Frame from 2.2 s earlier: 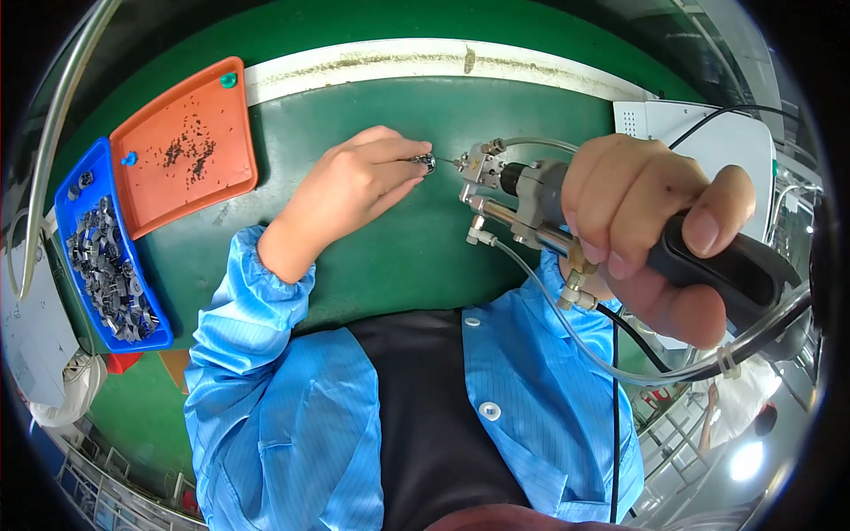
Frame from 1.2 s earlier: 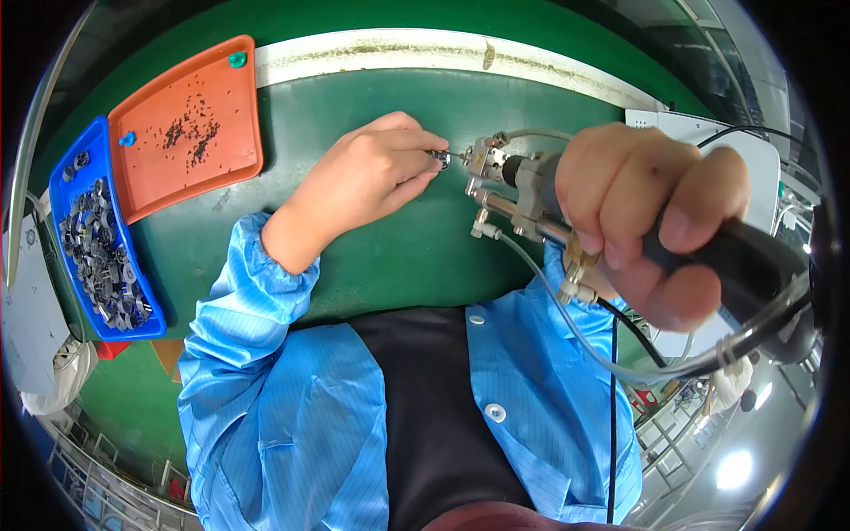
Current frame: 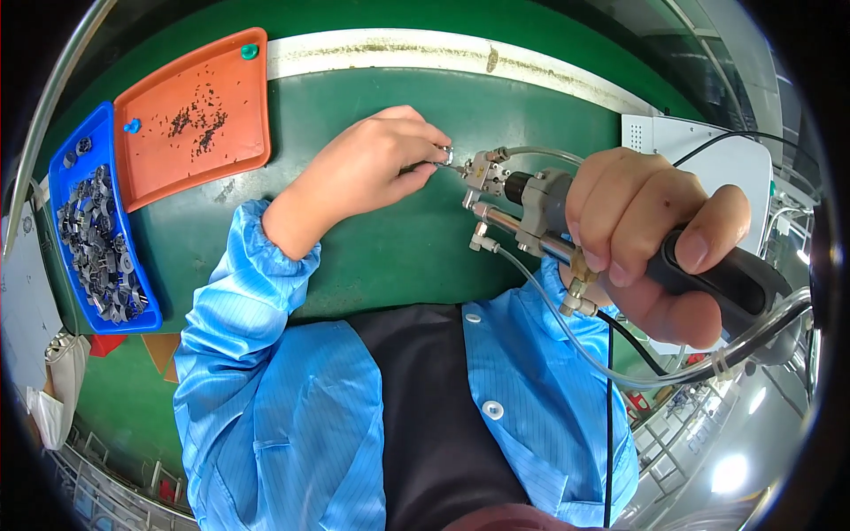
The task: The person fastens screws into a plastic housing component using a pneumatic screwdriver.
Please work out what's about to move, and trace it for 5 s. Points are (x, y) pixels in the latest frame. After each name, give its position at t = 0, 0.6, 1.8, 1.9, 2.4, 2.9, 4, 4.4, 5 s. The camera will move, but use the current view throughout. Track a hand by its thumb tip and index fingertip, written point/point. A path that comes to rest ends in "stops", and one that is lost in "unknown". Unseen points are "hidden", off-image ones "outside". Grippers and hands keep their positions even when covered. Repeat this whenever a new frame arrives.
pneumatic screwdriver: (600, 220) (600, 221) (639, 208) (634, 207) (633, 232) (593, 217) (711, 320) (702, 282) (716, 241)
small plastic plug housing: (442, 155) hidden (458, 147) (458, 147) (460, 155) (449, 156) (430, 163) (181, 93) hidden
right hand: (700, 367)/(691, 266) (691, 368)/(684, 267) (747, 353)/(748, 253) (743, 361)/(765, 240) (720, 387)/(743, 275) (706, 383)/(709, 259) unknown

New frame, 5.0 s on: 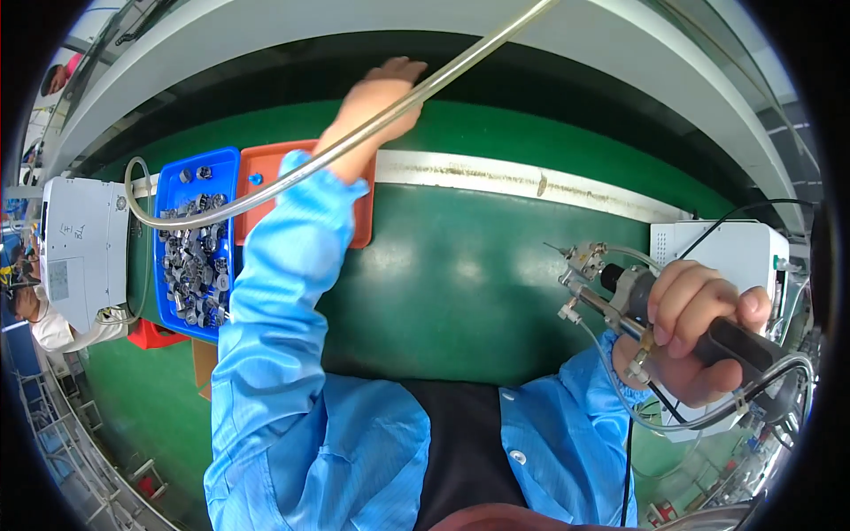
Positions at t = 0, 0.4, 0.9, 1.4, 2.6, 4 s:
pneumatic screwdriver: (664, 305) (651, 297) (615, 296) (608, 296) (595, 293) (597, 312)
small plastic plug housing: hidden (477, 211) (496, 257) (504, 262) stops
left hand: (409, 91)/(411, 63) (489, 215)/(487, 196) (491, 276)/(491, 264) (494, 274)/(500, 266) stops
right hand: (715, 407)/(758, 290) (697, 414)/(735, 307) (677, 381)/(672, 305) (672, 386)/(661, 315) (661, 387)/(645, 314) (674, 392)/(657, 320)

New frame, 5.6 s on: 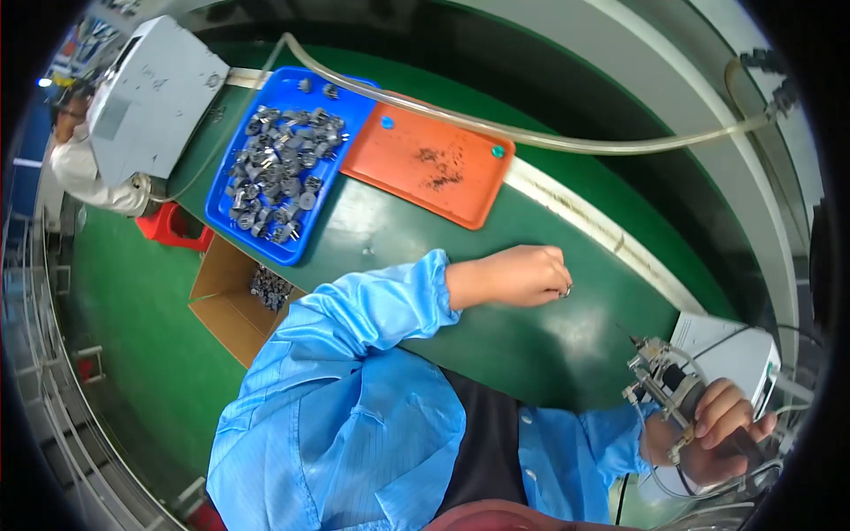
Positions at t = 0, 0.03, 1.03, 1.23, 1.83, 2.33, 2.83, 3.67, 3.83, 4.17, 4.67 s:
pneumatic screwdriver: (697, 405) (700, 394) (697, 357) (704, 368) (705, 364) (708, 361) (700, 376) (672, 339) (670, 336) (656, 333) (655, 330)
small plastic plug housing: hidden hidden hidden hidden hidden hidden (470, 121) (550, 286) (557, 287) stops
left hand: (552, 294)/(560, 290) (548, 291)/(556, 286) (533, 242)/(519, 242) (543, 283)/(527, 280) (428, 100)/(429, 81) (282, 52)/(286, 37) (472, 129)/(464, 115) (538, 297)/(548, 287) (546, 296)/(553, 289) stops
right hand: (734, 480)/(774, 408) (733, 473)/(772, 400) (731, 400)/(736, 353) (734, 405)/(741, 358) (729, 398)/(736, 355) (723, 399)/(731, 359) (719, 413)/(728, 368) (700, 422)/(709, 355) (703, 424)/(707, 356) (703, 418)/(701, 356) (699, 422)/(701, 352)

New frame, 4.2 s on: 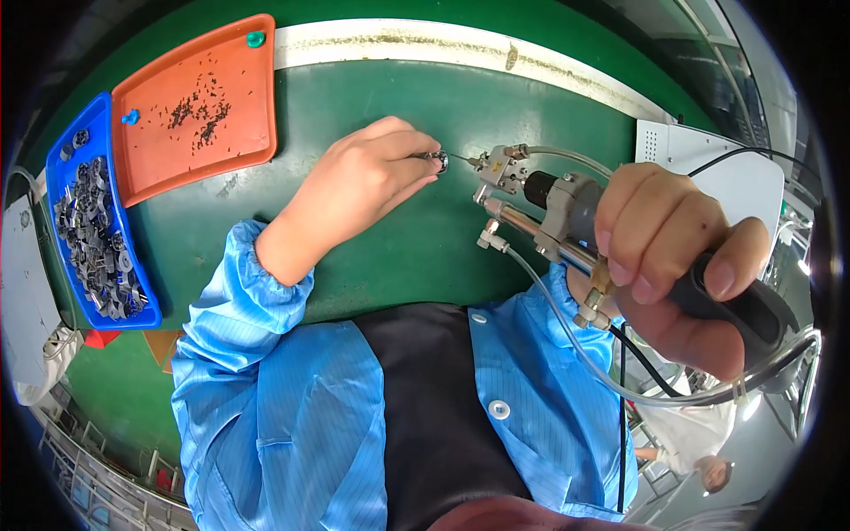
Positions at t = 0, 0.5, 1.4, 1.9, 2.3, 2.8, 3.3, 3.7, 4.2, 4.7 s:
pneumatic screwdriver: (620, 228) (617, 226) (611, 231) (608, 233) (616, 203) (664, 285) (618, 257) (619, 258) (645, 296) (674, 241)
small plastic plug housing: (437, 161) (442, 158) (443, 158) (442, 157) (441, 156) (437, 165) (442, 163) (434, 162) (439, 170) (465, 171)
right hand: (718, 398)/(723, 297) (711, 415)/(725, 300) unknown

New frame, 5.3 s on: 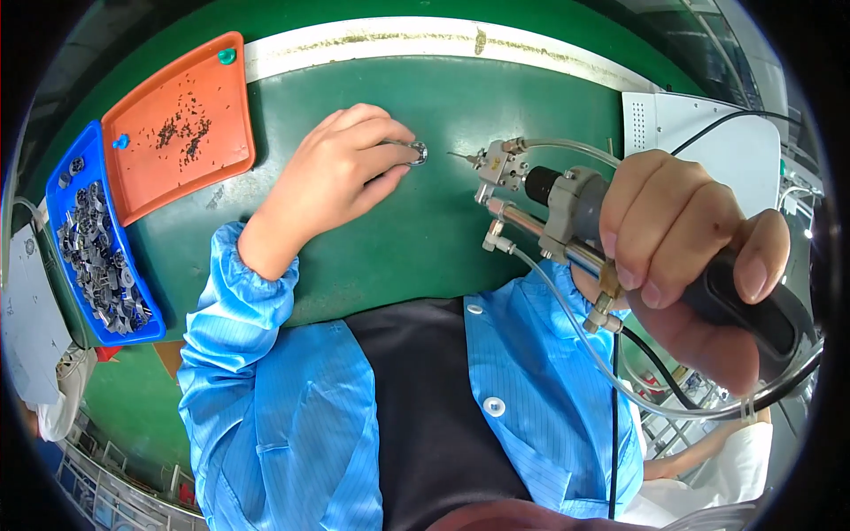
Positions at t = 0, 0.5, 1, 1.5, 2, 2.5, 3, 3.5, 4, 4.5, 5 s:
pneumatic screwdriver: (624, 228) (575, 219) (560, 219) (546, 219) (516, 230) (716, 291) (711, 237) (735, 229) (727, 219) (653, 227) (605, 198)
small plastic plug housing: (416, 153) (409, 154) (410, 153) (403, 154) (402, 165) (401, 163) (90, 205) hidden hidden hidden hidden
left hand: (397, 170)/(408, 155) (403, 168)/(406, 157) (406, 168)/(407, 157) (402, 168)/(405, 157) (405, 162)/(410, 154) (400, 164)/(406, 154) (139, 185)/(131, 181) (92, 219)/(87, 221) (149, 18)/(149, 8) (419, 166)/(414, 151) (416, 164)/(417, 153)
right hand: (723, 418)/(760, 302) (692, 441)/(727, 336) (663, 461)/(675, 343) (668, 435)/(677, 310) (619, 412)/(604, 255) unknown

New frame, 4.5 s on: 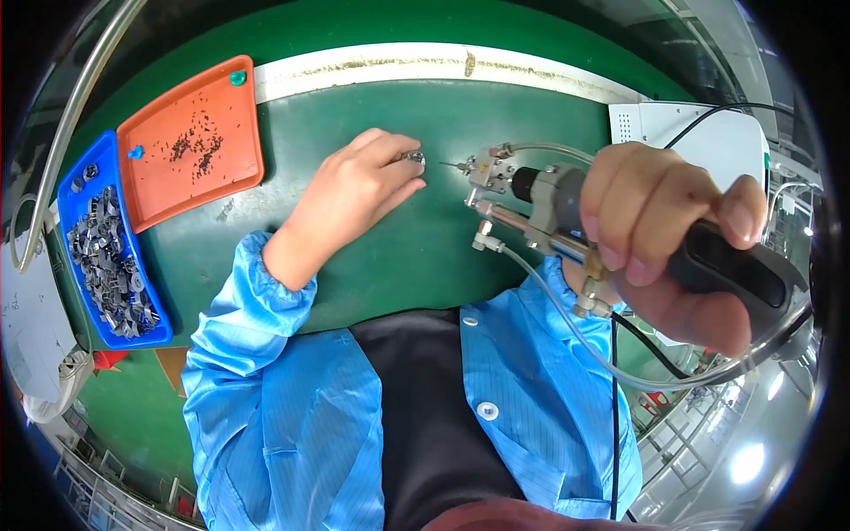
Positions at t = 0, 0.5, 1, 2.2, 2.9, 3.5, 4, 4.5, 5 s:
pneumatic screwdriver: (611, 215) (566, 194) (556, 184) (543, 161) (601, 208) (626, 187) (606, 204) (555, 205) (533, 203)
right hand: (722, 374)/(755, 221) (699, 341)/(672, 208) (696, 343)/(662, 206) (687, 261)/(625, 142) (741, 372)/(732, 243) (769, 317)/(745, 190) (760, 364)/(746, 248) (689, 388)/(667, 267) (678, 402)/(654, 266)

